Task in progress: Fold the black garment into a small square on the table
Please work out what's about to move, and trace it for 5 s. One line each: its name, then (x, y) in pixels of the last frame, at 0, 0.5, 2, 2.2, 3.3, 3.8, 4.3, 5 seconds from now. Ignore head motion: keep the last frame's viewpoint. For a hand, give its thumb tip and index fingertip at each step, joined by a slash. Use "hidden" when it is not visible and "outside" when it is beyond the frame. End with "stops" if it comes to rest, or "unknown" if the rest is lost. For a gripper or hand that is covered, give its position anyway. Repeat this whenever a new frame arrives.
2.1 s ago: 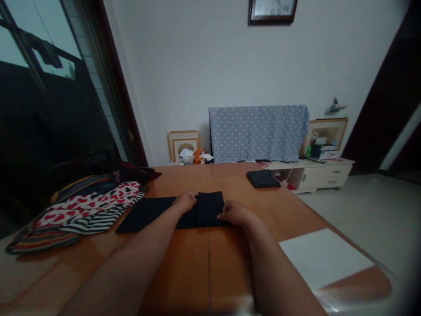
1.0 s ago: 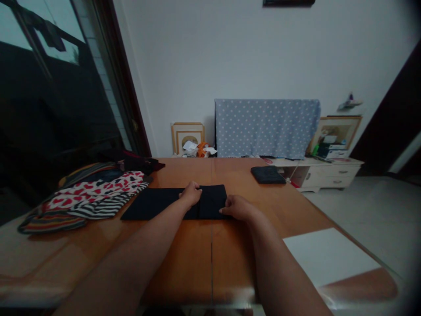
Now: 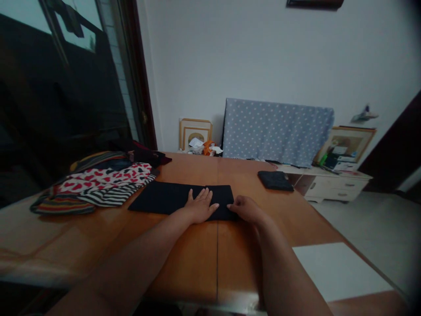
black garment: (184, 200) (185, 201) (172, 199) (171, 199) (168, 201) (168, 201) (169, 200) (168, 197)
right hand: (229, 207)/(235, 209) (231, 201)/(237, 209) (201, 186)/(205, 187) (194, 186)/(197, 188) (183, 192)/(188, 192) (198, 192)/(199, 193) (192, 217)/(196, 204) (200, 215)/(200, 211)

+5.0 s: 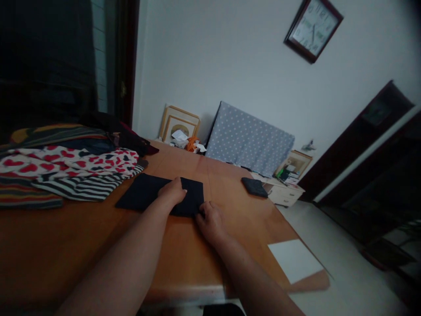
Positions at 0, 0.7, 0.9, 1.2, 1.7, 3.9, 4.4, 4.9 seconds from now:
black garment: (162, 195) (164, 196) (164, 196) (165, 196) (163, 195) (171, 199) (180, 197) (183, 199)
left hand: (186, 191)/(181, 184) (178, 184)/(177, 182) (180, 189)/(178, 183) (178, 189)/(179, 183) (177, 188)/(179, 188) (154, 187)/(149, 186) (171, 174)/(170, 175) (187, 181)/(177, 183)
right hand: (200, 215)/(200, 212) (213, 212)/(210, 210) (205, 216)/(201, 210) (204, 216)/(200, 210) (207, 214)/(203, 211) stops

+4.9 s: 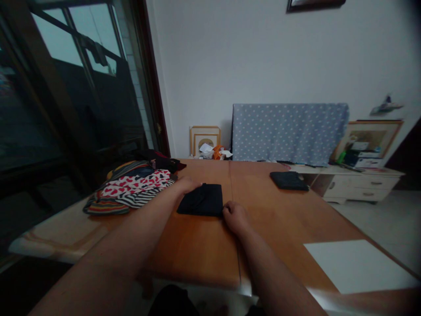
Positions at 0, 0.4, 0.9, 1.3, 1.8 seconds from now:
left hand: (203, 185)/(196, 188) (209, 201)/(199, 191) (190, 184)/(189, 185) (203, 183)/(201, 185) unknown

